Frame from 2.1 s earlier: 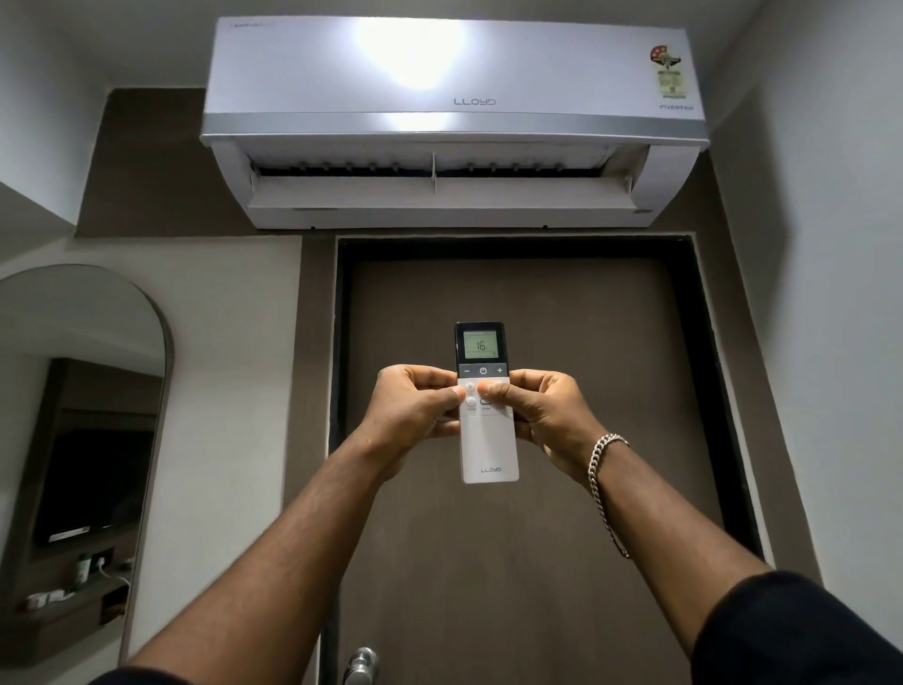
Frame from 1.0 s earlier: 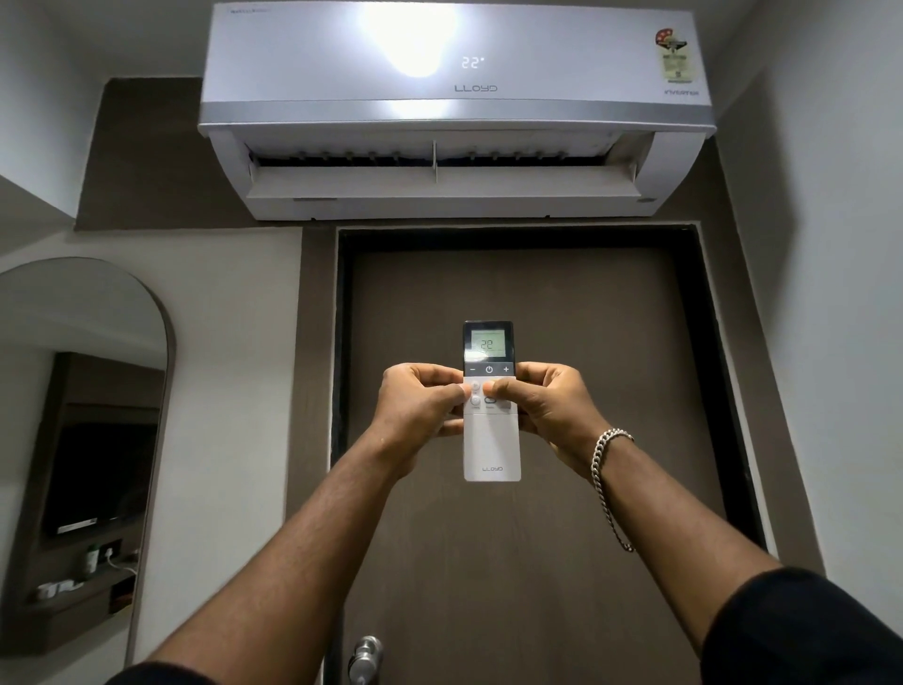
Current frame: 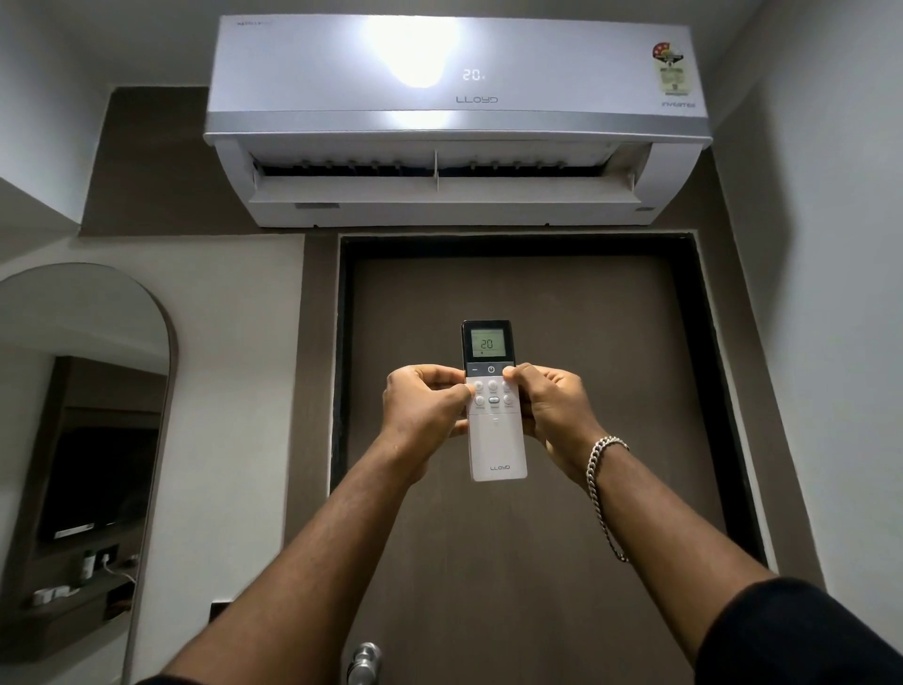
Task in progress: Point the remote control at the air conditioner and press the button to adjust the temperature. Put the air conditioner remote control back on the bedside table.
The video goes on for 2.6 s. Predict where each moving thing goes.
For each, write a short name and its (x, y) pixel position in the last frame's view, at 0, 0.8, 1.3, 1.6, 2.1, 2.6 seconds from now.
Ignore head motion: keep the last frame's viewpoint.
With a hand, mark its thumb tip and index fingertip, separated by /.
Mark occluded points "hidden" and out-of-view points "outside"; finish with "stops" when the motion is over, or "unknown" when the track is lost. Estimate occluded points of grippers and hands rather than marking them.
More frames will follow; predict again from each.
white air conditioner remote with black top: (494, 400) (502, 400) (585, 518) outside outside hidden
left hand: (474, 383)/(465, 384) (483, 386)/(477, 387) (560, 512)/(561, 507) outside outside unknown
right hand: (506, 370)/(497, 390) (518, 368)/(507, 390) (601, 503)/(597, 513) outside outside unknown

